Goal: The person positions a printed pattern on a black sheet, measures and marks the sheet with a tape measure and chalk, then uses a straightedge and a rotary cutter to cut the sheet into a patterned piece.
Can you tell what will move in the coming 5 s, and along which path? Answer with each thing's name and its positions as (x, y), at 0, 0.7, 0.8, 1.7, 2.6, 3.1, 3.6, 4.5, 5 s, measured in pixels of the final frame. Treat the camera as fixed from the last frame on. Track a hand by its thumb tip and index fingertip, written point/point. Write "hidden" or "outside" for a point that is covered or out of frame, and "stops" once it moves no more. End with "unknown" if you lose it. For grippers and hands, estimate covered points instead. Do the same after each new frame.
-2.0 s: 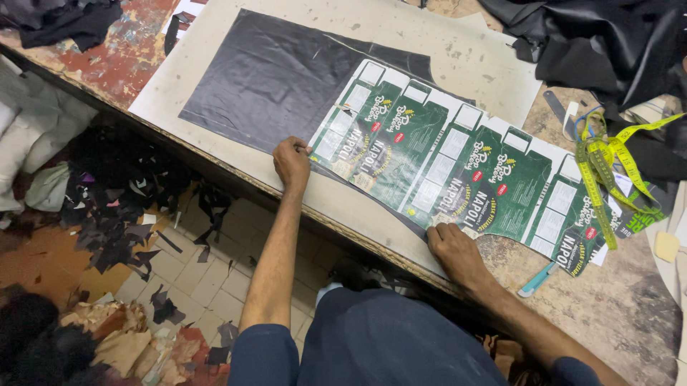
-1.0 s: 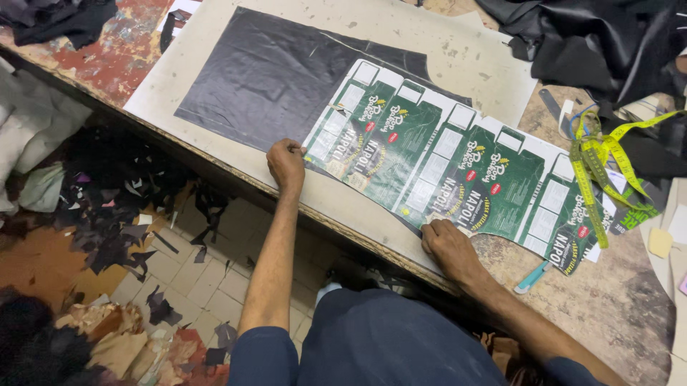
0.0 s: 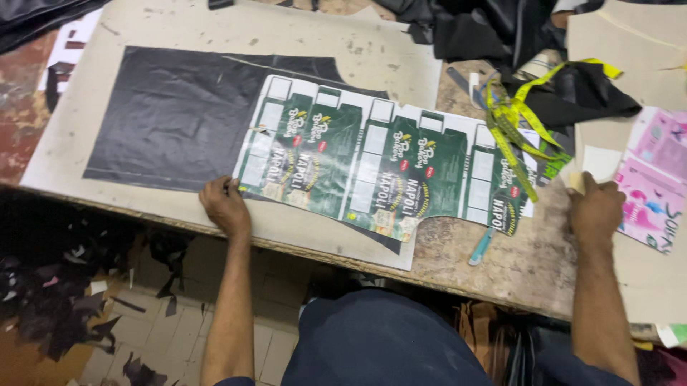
green printed cardboard pattern: (378, 161) (378, 160) (377, 160) (386, 169) (651, 1) (617, 173) (615, 163) stops
yellow tailor's chalk: (574, 181) (391, 219) (349, 222) (407, 234) (637, 118) (519, 196) hidden hidden hidden
steel ruler: (459, 81) (459, 81) (459, 81) (459, 81) (459, 81) (459, 81) (459, 81) (427, 67) (412, 45)
left hand: (235, 181)/(229, 179) (233, 180)/(228, 177) (230, 179)/(226, 176) (249, 163)/(247, 169) outside (576, 235)/(579, 218) (390, 265)/(406, 250) (253, 202)/(263, 196) (275, 178)/(285, 175)
right hand: (571, 193)/(588, 177) (398, 228)/(395, 208) (365, 234)/(356, 215) (410, 236)/(406, 231) (643, 123)/(652, 111) (522, 171)/(516, 173) (511, 139)/(520, 127) (518, 143)/(537, 135) (512, 145)/(519, 151)

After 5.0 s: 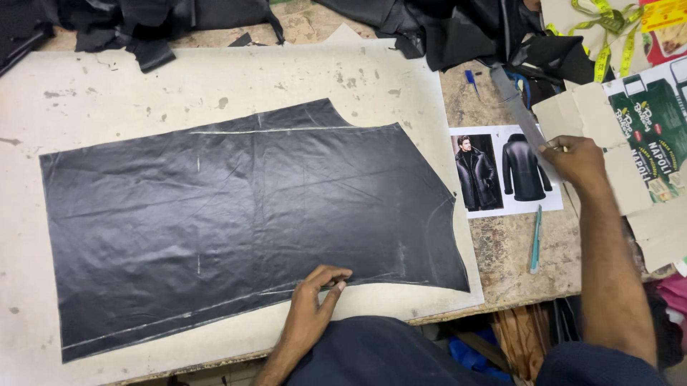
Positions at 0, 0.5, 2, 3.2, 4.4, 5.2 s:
yellow tailor's chalk: hidden (423, 267) (424, 286) (493, 257) stops
steel ruler: (526, 123) (410, 219) (441, 200) (445, 203) (417, 210) (435, 221)
teal cutter knife: (536, 240) (536, 240) (536, 240) (542, 216) (408, 139) (465, 189)
left hand: (342, 285)/(349, 274) (393, 237)/(382, 190) (403, 219)/(402, 154) (405, 214)/(404, 154) (398, 218)/(398, 155) (401, 219)/(401, 154)
right hand: (538, 151)/(544, 153) (408, 259)/(412, 245) (418, 277)/(425, 261) (540, 230)/(554, 227) (406, 152)/(408, 133) (487, 205)/(485, 191)

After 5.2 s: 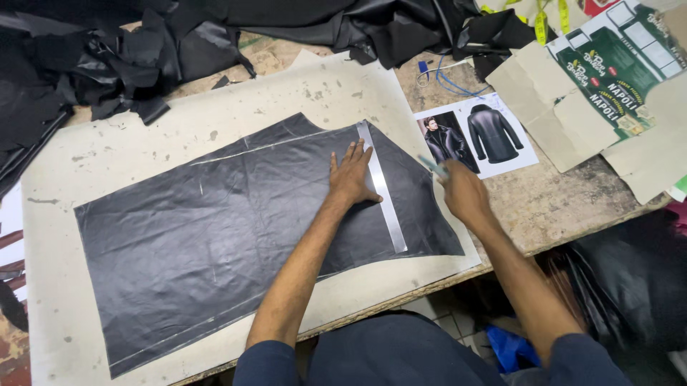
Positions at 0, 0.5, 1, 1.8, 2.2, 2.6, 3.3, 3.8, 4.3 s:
steel ruler: (382, 188) (382, 169) (397, 188) (402, 173) (179, 229) (160, 232) (153, 227) stops
teal cutter knife: (433, 167) (522, 108) (449, 201) (410, 246) (227, 289) (211, 305) (222, 317) (194, 303) (172, 237)
small black leather offcut: (419, 198) (464, 136) (449, 91) stops
left hand: (379, 205)/(368, 148) (401, 205)/(378, 186) (390, 192)/(384, 187) (394, 199)/(389, 198) (209, 221)/(203, 222) (189, 238)/(175, 204) (186, 271)/(194, 210) (192, 263)/(191, 207) (191, 265)/(190, 203)
right hand: (447, 175)/(444, 163) (502, 108)/(509, 113) (432, 210)/(426, 208) (390, 252)/(390, 242) (228, 295)/(231, 288) (233, 307)/(233, 295) (257, 324)/(262, 315) (233, 309)/(244, 288) (212, 235)/(218, 218)

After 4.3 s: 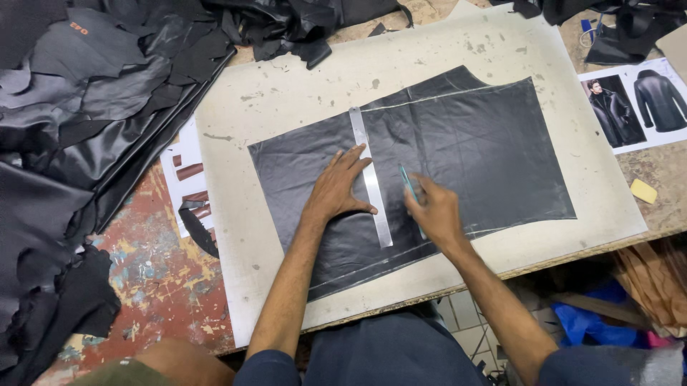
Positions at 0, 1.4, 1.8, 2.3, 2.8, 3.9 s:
steel ruler: (370, 177) (344, 187) (336, 202) (354, 208) (354, 208) (357, 176)
teal cutter knife: (409, 188) (450, 254) (507, 225) (525, 198) (543, 165) (569, 143)
rectangular black leather piece: hidden (323, 205) (323, 205) (324, 213) (308, 218) (302, 217)
left hand: (376, 219)/(369, 160) (344, 219)/(339, 177) (342, 237)/(323, 213) (291, 273)/(287, 278) (252, 262)/(235, 264) (320, 197)/(316, 190)
right hand: (406, 191)/(410, 175) (453, 268)/(453, 248) (512, 234)/(508, 220) (532, 204)/(524, 194) (553, 169)/(544, 162) (565, 147)/(560, 134)

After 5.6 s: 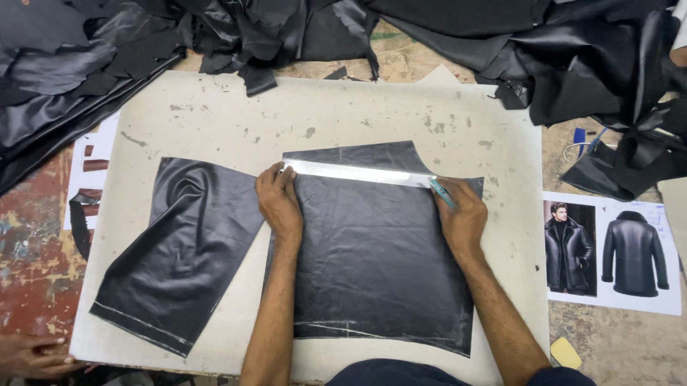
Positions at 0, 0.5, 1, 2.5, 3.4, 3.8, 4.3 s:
steel ruler: (360, 173) (358, 173) (356, 173) (348, 181) (365, 180) (352, 181) (366, 181)
teal cutter knife: (442, 194) (440, 191) (440, 192) (403, 156) (292, 159) (404, 171) (479, 177)
left hand: (292, 174)/(290, 168) (292, 174)/(289, 167) (293, 173)/(291, 167) (362, 180)/(295, 170) (347, 180)/(297, 168) (370, 184)/(294, 172) (370, 180)/(294, 168)
right hand: (435, 189)/(439, 180) (435, 186)/(437, 180) (435, 187)/(436, 180) (406, 163)/(403, 150) (306, 167)/(300, 159) (420, 180)/(403, 171) (503, 187)/(484, 175)

